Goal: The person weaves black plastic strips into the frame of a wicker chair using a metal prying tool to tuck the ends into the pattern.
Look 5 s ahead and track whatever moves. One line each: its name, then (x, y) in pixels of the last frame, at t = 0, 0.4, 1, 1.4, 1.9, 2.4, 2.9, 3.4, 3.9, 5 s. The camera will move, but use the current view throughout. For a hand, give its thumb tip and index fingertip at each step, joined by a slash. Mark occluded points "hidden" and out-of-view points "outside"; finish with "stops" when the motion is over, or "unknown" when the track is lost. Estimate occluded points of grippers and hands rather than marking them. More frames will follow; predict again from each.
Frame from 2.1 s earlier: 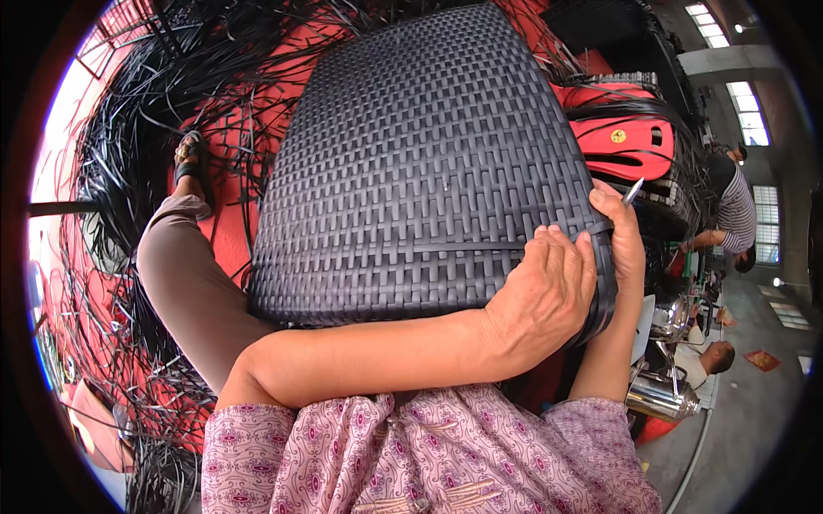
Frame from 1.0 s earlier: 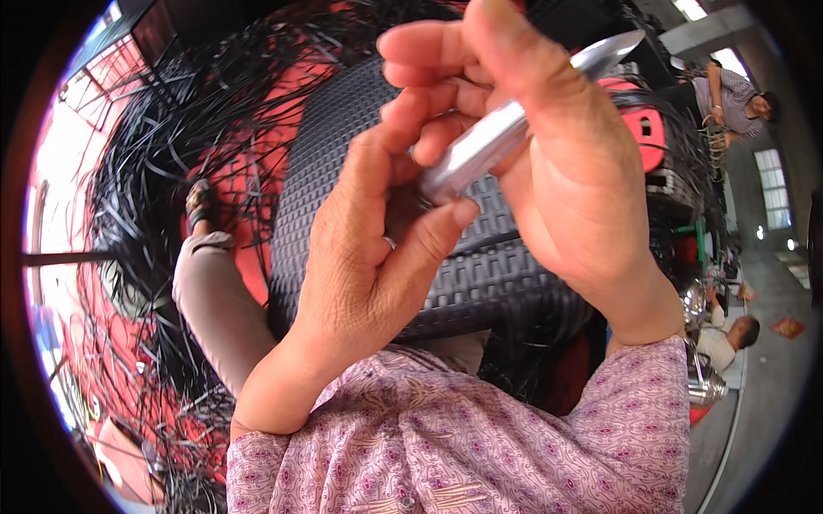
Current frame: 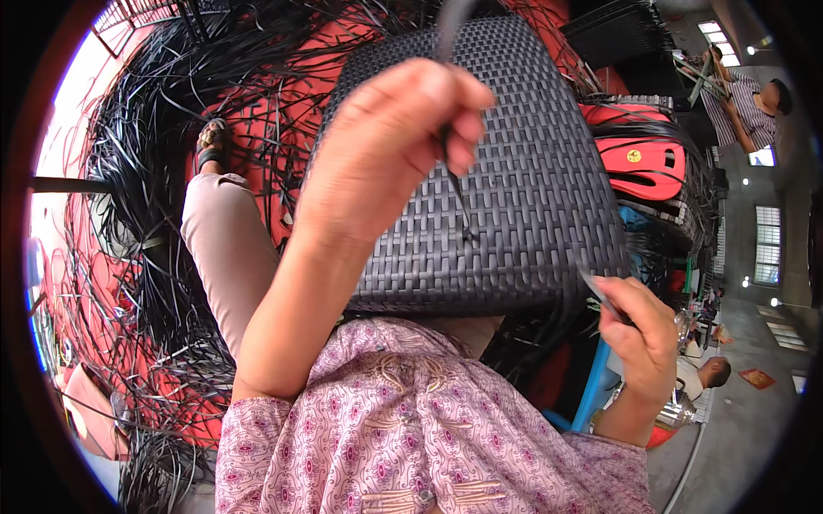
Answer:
metal prying tool with green tassel: (610, 305) (536, 259) (515, 250) (521, 258) (521, 249) (543, 239) (534, 251) (594, 119) (558, 205) (598, 241)
black plastic weaving strip: (450, 161) (282, 166) (270, 182) (268, 192) (268, 208) (412, 171) (470, 184) (469, 153) (481, 203) (470, 235)
left hand: (435, 70)/(471, 104) (101, 119)/(114, 100) (125, 137)/(135, 145) (127, 148)/(145, 164) (134, 174)/(177, 211) (412, 163)/(416, 178) (484, 210)/(478, 202) (522, 192)/(508, 207) (495, 182)/(492, 218) (451, 212)/(458, 237)
right hand: (603, 333)/(599, 280) (566, 285)/(556, 265) (546, 284)/(530, 253) (554, 293)/(537, 261) (538, 281)/(535, 253) (560, 262)/(539, 236) (550, 281)/(523, 241) (572, 158)/(554, 154) (550, 249)/(544, 234) (591, 295)/(570, 281)

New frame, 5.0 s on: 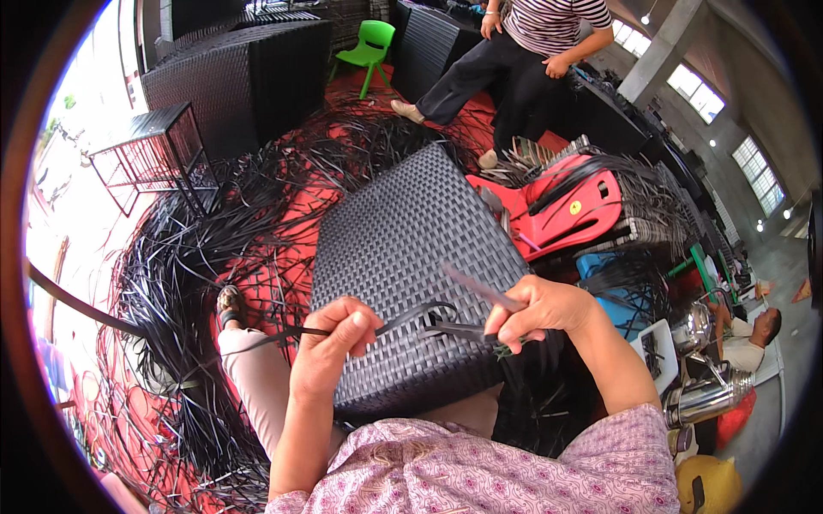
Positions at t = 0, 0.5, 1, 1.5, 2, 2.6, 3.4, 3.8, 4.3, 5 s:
metal prying tool with green tassel: (495, 297) (539, 241) (491, 188) (443, 206) (435, 221) (422, 233) (596, 229) (512, 277) (417, 314) (371, 350)
black plastic weaving strip: (386, 325) (362, 317) (372, 277) (375, 292) (379, 287) (369, 256) (436, 276) (392, 341) (348, 382) (343, 359)
left hand: (362, 313)/(377, 327) (325, 280)/(351, 293) (353, 275)/(358, 279) (375, 296)/(380, 303) (207, 197)/(218, 200) (380, 327)/(384, 327) (375, 291)/(392, 306) (310, 356)/(334, 361) (291, 379)/(318, 382) (341, 385)/(342, 376)
right hand: (504, 337)/(490, 335) (537, 306)/(516, 297) (445, 242)/(422, 202) (415, 241)/(393, 222) (437, 261)/(435, 259) (413, 266)/(399, 250) (593, 244)/(570, 225) (479, 313)/(473, 295) (394, 356)/(379, 352) (357, 380)/(350, 376)

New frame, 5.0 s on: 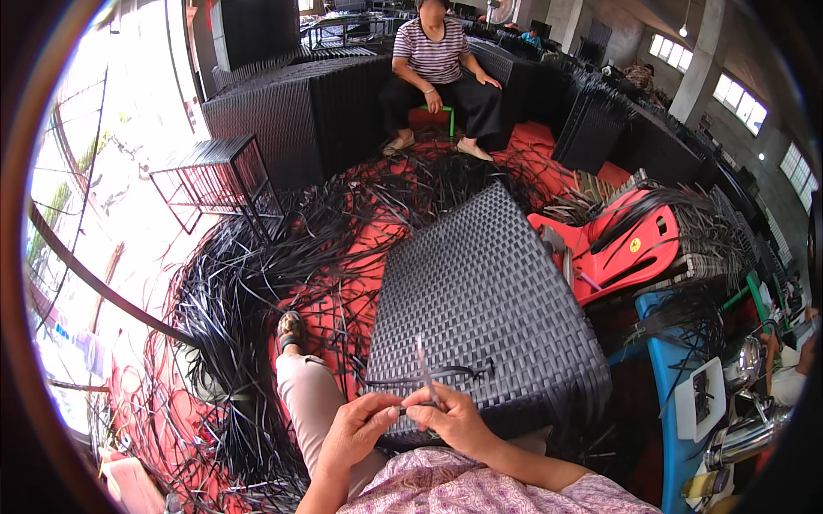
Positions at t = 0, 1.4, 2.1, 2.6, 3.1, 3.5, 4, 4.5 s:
black woven wicker chair frame: (478, 315) (478, 315) (478, 315) (478, 315) (478, 315) (478, 315) (475, 303) (470, 296)
metal prying tool with green tassel: (430, 383) (439, 404) (457, 409) (456, 407) (454, 406) (560, 352) (616, 324) (630, 318)
black plastic weaving strip: (401, 389) (416, 378) (423, 374) (424, 373) (424, 373) (425, 359) (424, 351) (410, 365)
left hand: (396, 413)/(398, 405) (419, 414)/(420, 414) (424, 423)/(424, 425) (426, 426)/(428, 430) (426, 427)/(428, 431) (424, 415)/(420, 415) (433, 387)/(425, 393) (439, 389)/(436, 392)
right hand: (412, 410)/(405, 405) (435, 424)/(431, 410) (440, 420)/(444, 422) (443, 420)/(448, 429) (443, 420)/(448, 430) (543, 391)/(537, 373) (603, 342)/(604, 331) (614, 335)/(612, 328)

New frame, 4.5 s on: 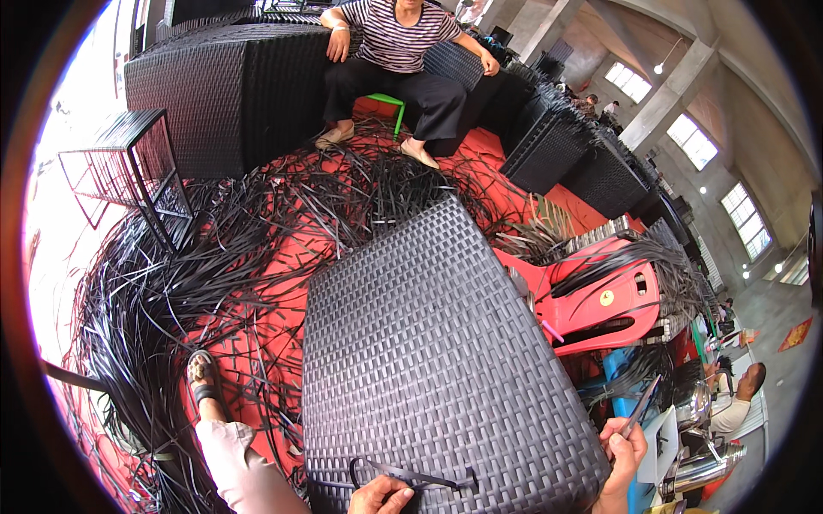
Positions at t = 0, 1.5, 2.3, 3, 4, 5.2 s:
black woven wicker chair frame: (431, 366) (435, 364) (436, 363) (435, 372) (443, 413) (452, 420)
metal prying tool with green tassel: (635, 416) (635, 410) (636, 409) (648, 406) (652, 394) (649, 401)
black plastic weaving strip: (366, 463) (367, 460) (367, 457) (367, 434) (406, 460) (454, 474)
left hand: (409, 492)/(405, 493) (407, 485)/(406, 490) (405, 484)/(405, 490) (388, 474)/(381, 475) outside/(402, 511) outside
right hand: (619, 436)/(612, 423) (619, 432)/(614, 416) (620, 432)/(615, 416) (626, 430)/(615, 421) (644, 410)/(628, 420) (636, 421)/(623, 422)

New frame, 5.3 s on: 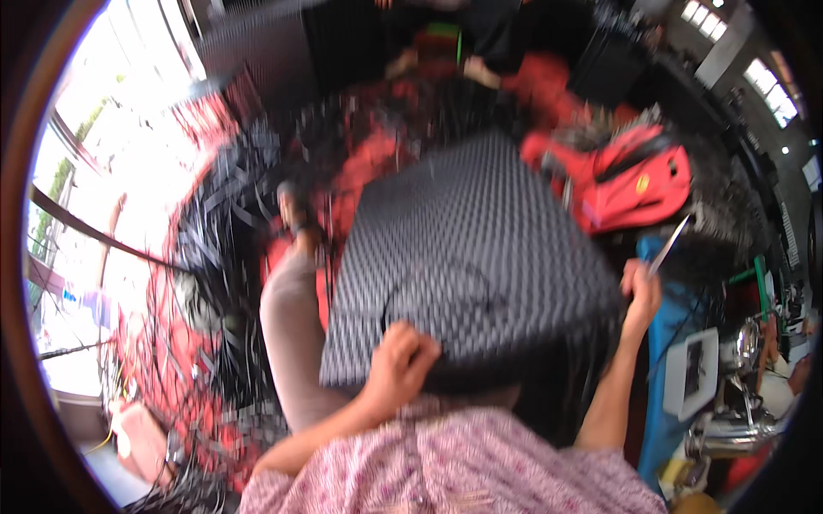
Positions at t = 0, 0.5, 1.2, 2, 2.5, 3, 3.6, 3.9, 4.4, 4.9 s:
metal prying tool with green tassel: (662, 253) (554, 245) (537, 275) (510, 279) (502, 278) (540, 299) (544, 297) stops
black plastic weaving strip: (424, 267) (407, 253) (383, 266) (362, 305) (354, 306) (371, 282) (407, 250) (414, 239) stops
left hand: (435, 349)/(427, 350) (356, 308)/(364, 312) (319, 270)/(323, 261) (260, 273)/(265, 269) (254, 279)/(259, 273) (273, 263)/(280, 257) (443, 313)/(446, 301) (454, 304)/(455, 292) (455, 311)/(457, 299) (457, 306)/(455, 301)
right hand: (643, 267)/(629, 266) (571, 274)/(565, 233) (571, 282)/(555, 260) (550, 286)/(547, 280) (532, 275)/(536, 274) (564, 314)/(556, 295) (566, 313)/(552, 293) (569, 308)/(553, 287) stops

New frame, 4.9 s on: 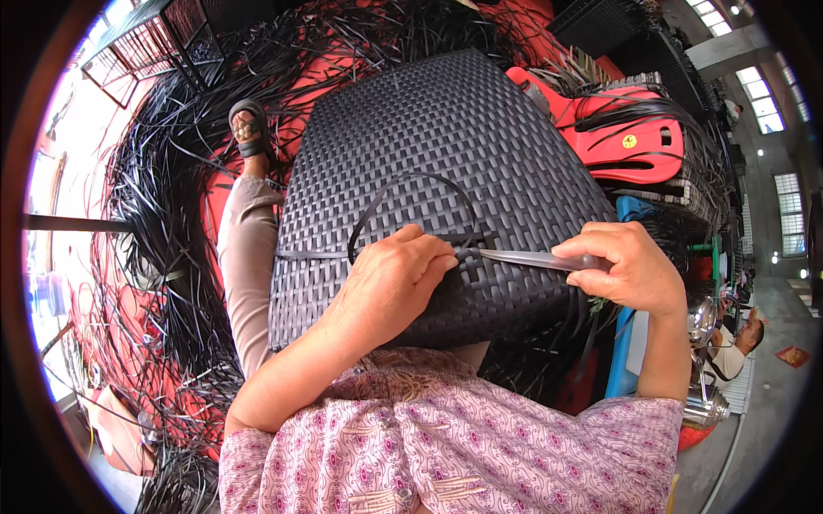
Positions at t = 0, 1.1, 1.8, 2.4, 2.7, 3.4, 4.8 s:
metal prying tool with green tassel: (550, 261) (546, 268) (545, 262) (515, 261) (525, 263) (536, 280) (536, 261)
black plastic weaving strip: (399, 177) (398, 185) (397, 192) (400, 199) (401, 203) (400, 185) (408, 191)
left hand: (448, 264)/(444, 256) (453, 263)/(450, 252) (452, 267)/(447, 260) (455, 266)/(446, 262) (457, 269)/(449, 266) (464, 260)/(454, 249) (456, 262)/(463, 254)
right hand: (577, 281)/(564, 255) (584, 288)/(573, 263) (584, 277)/(573, 258) (562, 277)/(570, 277) (563, 271)/(564, 267) (559, 307)/(555, 281) (582, 298)/(586, 291)

